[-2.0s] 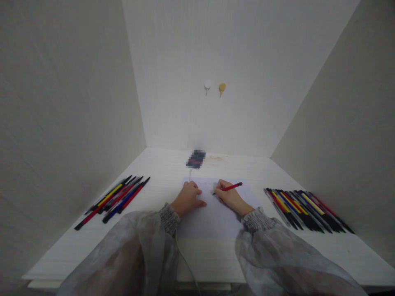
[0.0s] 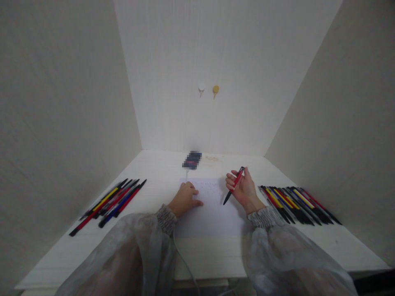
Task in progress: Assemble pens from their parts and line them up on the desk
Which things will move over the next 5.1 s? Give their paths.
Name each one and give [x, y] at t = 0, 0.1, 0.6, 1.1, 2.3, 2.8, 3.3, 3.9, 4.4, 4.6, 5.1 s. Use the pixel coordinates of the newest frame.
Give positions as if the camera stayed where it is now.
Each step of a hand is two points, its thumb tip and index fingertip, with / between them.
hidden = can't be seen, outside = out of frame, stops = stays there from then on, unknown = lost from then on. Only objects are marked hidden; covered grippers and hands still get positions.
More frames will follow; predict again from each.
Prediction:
red pen with black grip: [234, 185] [231, 185] [235, 192] [259, 199] hidden [268, 205] stops
red pen barrel: [125, 205] [125, 205] [125, 205] [125, 205] [125, 205] [125, 205] [147, 199] [177, 191] [211, 180] [218, 178] [217, 178]
black pen grip tip: [142, 184] [142, 184] [142, 184] [142, 184] [142, 184] hidden hidden [173, 167] [190, 172] [198, 179] [195, 176]
left hand: [204, 205]/[199, 197] [204, 205]/[199, 196] [204, 205]/[199, 195] [204, 203]/[200, 195] [201, 199]/[197, 194] [160, 185]/[159, 183] [143, 184]/[141, 185] [174, 164]/[174, 165] [191, 170]/[192, 171] [197, 178]/[197, 179] [191, 174]/[194, 179]
right hand: [245, 167]/[235, 172] [235, 171]/[233, 176] [232, 184]/[232, 185] [252, 194]/[250, 197] [250, 187]/[252, 189] [210, 185]/[212, 190] [210, 189]/[212, 196] [206, 192]/[207, 198] [214, 182]/[212, 179] [224, 175]/[221, 177] [223, 177]/[220, 176]

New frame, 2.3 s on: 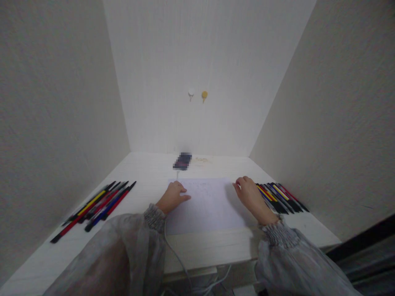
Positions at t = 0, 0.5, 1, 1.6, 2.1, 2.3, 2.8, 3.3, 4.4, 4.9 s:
red pen barrel: [113, 207] [113, 207] [137, 199] [167, 189] [199, 178] [206, 175] [205, 176] [202, 177] [200, 182] [201, 183]
black pen grip tip: [131, 187] hidden hidden [164, 167] [180, 171] [188, 178] [185, 175] [183, 174] [181, 177] [181, 177]
left hand: [190, 197]/[187, 193] [150, 185]/[149, 183] [133, 185]/[130, 186] [164, 164]/[164, 166] [181, 169]/[182, 171] [187, 177]/[187, 177] [181, 173]/[184, 178] [179, 173]/[180, 173] [178, 173]/[178, 176] [177, 174]/[175, 177]
right hand: [235, 184]/[237, 185] [199, 184]/[201, 188] [199, 187]/[201, 193] [195, 189]/[197, 195] [202, 180]/[201, 177] [211, 173]/[209, 175] [210, 175]/[208, 174] [208, 176]/[206, 177] [203, 185]/[205, 183] [203, 186]/[206, 183]

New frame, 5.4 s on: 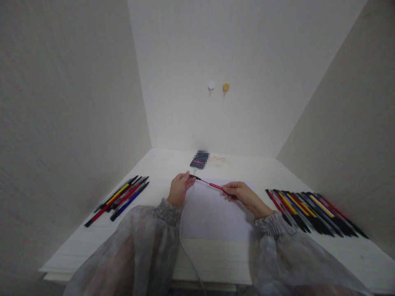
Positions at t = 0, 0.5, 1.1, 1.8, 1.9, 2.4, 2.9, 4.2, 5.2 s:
red pen barrel: [222, 188] [235, 192] [242, 188] [243, 197] [243, 198] hidden hidden hidden hidden
black pen grip tip: [194, 177] [198, 183] [198, 184] [200, 185] [202, 185] [198, 185] [197, 201] hidden [196, 199]
thin ink refill: [205, 182] [210, 192] [211, 194] [213, 196] [212, 194] [220, 192] [219, 192] [220, 201] [220, 201]
small metal spring: hidden hidden hidden hidden hidden [215, 187] [214, 188] [206, 199] [205, 198]
left hand: [190, 172]/[189, 176] [196, 177]/[193, 181] [196, 178]/[194, 183] [200, 179]/[197, 183] [201, 179]/[198, 184] [199, 177]/[197, 180] [206, 190]/[202, 188] [209, 192]/[202, 195] [200, 191]/[194, 195]
right hand: [223, 189]/[223, 193] [240, 193]/[238, 192] [241, 186]/[241, 187] [215, 190]/[213, 190] [211, 195]/[209, 193] [221, 193]/[221, 196] [220, 192]/[220, 197] [226, 185]/[228, 191] [231, 195]/[231, 195]

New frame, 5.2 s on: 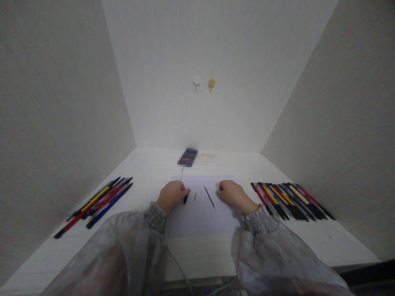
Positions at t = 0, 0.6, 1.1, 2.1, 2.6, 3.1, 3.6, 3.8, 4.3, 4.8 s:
thin ink refill: [210, 198] [210, 198] [210, 198] [208, 195] [209, 193] [201, 197] [201, 195] [202, 195] [202, 192] [202, 186]
small metal spring: [195, 197] [195, 197] [195, 197] [195, 197] [198, 190] [193, 177] [196, 179] [196, 179] [199, 183] [201, 176]
left hand: [189, 190]/[184, 193] [190, 191]/[184, 194] [190, 190]/[183, 194] [199, 199]/[194, 196] [198, 189]/[197, 191] [192, 173]/[193, 174] [195, 176]/[195, 177] [195, 176]/[196, 178] [199, 179]/[201, 183] [195, 184]/[189, 186]
right hand: [220, 191]/[221, 191] [230, 189]/[232, 191] [231, 188]/[232, 190] [212, 198]/[213, 198] [213, 198]/[214, 198] [202, 201]/[204, 201] [203, 201]/[204, 200] [203, 200]/[204, 200] [201, 194]/[200, 193] [202, 190]/[203, 190]

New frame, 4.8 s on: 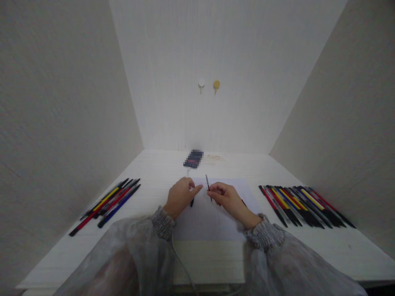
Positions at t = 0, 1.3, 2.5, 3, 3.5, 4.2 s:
black pen grip tip: [192, 201] [194, 176] [203, 182] [208, 187] [210, 193] [204, 186]
thin ink refill: [209, 188] [207, 196] [214, 188] [220, 182] [216, 187] [209, 179]
left hand: [201, 186]/[195, 188] [193, 172]/[192, 174] [204, 181]/[204, 182] [210, 192]/[206, 188] [213, 198]/[215, 192] [210, 185]/[214, 189]
right hand: [208, 193]/[210, 193] [208, 201]/[207, 201] [213, 189]/[213, 187] [228, 178]/[226, 174] [218, 184]/[218, 184] [230, 196]/[229, 196]

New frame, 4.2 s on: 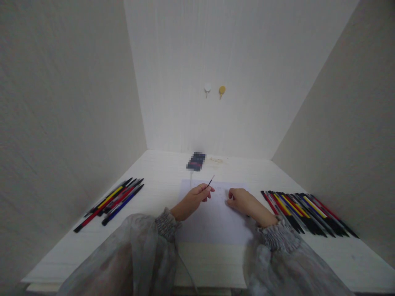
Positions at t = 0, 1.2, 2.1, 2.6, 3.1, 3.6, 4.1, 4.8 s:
red pen barrel: hidden hidden [222, 201] [219, 202] [218, 205] [224, 188] [224, 186] [219, 192]
black pen grip tip: [206, 189] [200, 192] [195, 187] [197, 188] [196, 190] [200, 185] [195, 184] [199, 188]
thin ink refill: [210, 182] [201, 181] [194, 177] [197, 179] [196, 181] [203, 177] [206, 181] hidden
small white plastic pen insert: [226, 194] [212, 194] [209, 188] [211, 189] [213, 194] hidden hidden hidden
left hand: [211, 188]/[215, 192] [212, 194]/[215, 192] [209, 188]/[210, 187] [211, 191]/[212, 188] [213, 195]/[213, 190] [204, 182]/[202, 184] [202, 183]/[201, 186] [202, 190]/[203, 181]
right hand: [230, 200]/[230, 199] [214, 195]/[215, 195] [224, 200]/[224, 203] [220, 204]/[219, 205] [219, 204]/[217, 205] [222, 189]/[223, 188] [223, 188]/[220, 186] [219, 192]/[215, 191]

